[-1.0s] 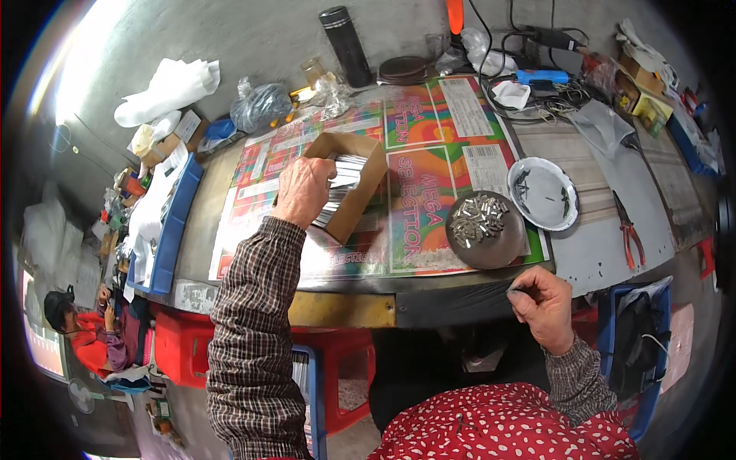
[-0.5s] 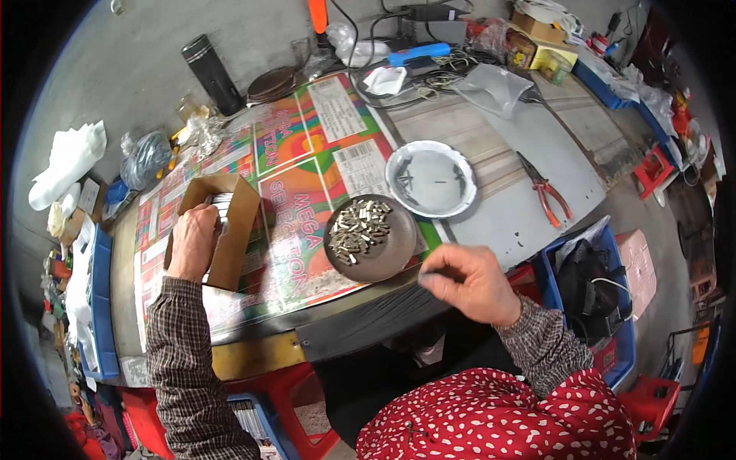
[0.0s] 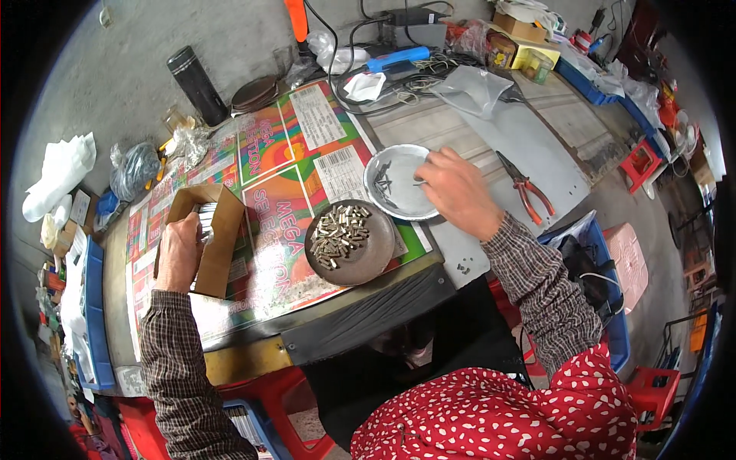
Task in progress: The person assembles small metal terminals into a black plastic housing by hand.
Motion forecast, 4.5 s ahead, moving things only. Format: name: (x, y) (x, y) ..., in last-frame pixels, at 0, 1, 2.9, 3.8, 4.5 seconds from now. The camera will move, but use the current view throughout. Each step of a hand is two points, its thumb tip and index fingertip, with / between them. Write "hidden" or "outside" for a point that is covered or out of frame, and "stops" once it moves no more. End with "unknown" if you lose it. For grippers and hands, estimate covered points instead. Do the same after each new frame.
slim silver metal tube: hidden (382, 395) outside outside (399, 389)
small black tip insert: hidden (432, 232) (426, 337) (431, 342) (409, 401)
left hand: (195, 237)/(194, 232) (370, 390)/(372, 383) outside outside (397, 396)/(396, 389)
right hand: (429, 183)/(429, 181) (437, 238)/(435, 231) (429, 334)/(431, 328) (433, 338)/(431, 333) (420, 391)/(410, 385)

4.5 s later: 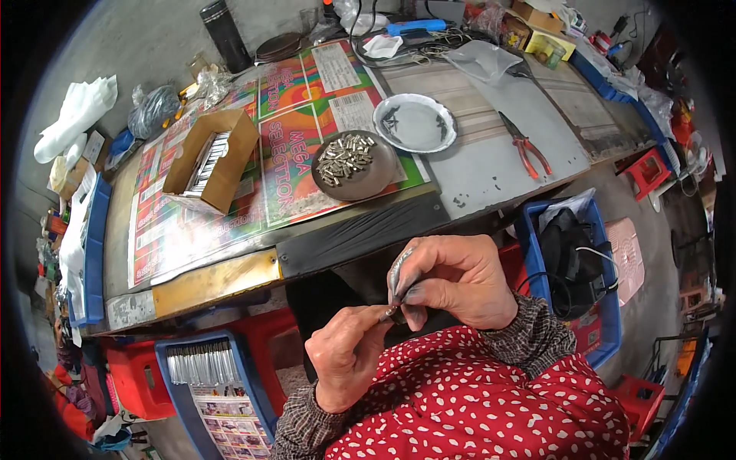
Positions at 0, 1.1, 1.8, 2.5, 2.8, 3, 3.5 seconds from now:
slim silver metal tube: (388, 314) (386, 309) (385, 301) (370, 286) (350, 283) stops
small black tip insert: (397, 305) (395, 301) (391, 290) (379, 268) (357, 266) (349, 265) (350, 268)
left hand: (384, 323)/(385, 311) (379, 317)/(377, 302) (379, 309)/(378, 296) (363, 299)/(362, 288) (348, 296)/(345, 287) (341, 294)/(338, 286) (343, 293)/(340, 285)
right hand: (409, 294)/(400, 285) (404, 289)/(401, 287) (397, 282)/(391, 275) (386, 265)/(385, 254) (385, 177)/(386, 167) (380, 167)/(378, 155) (376, 160)/(376, 158)

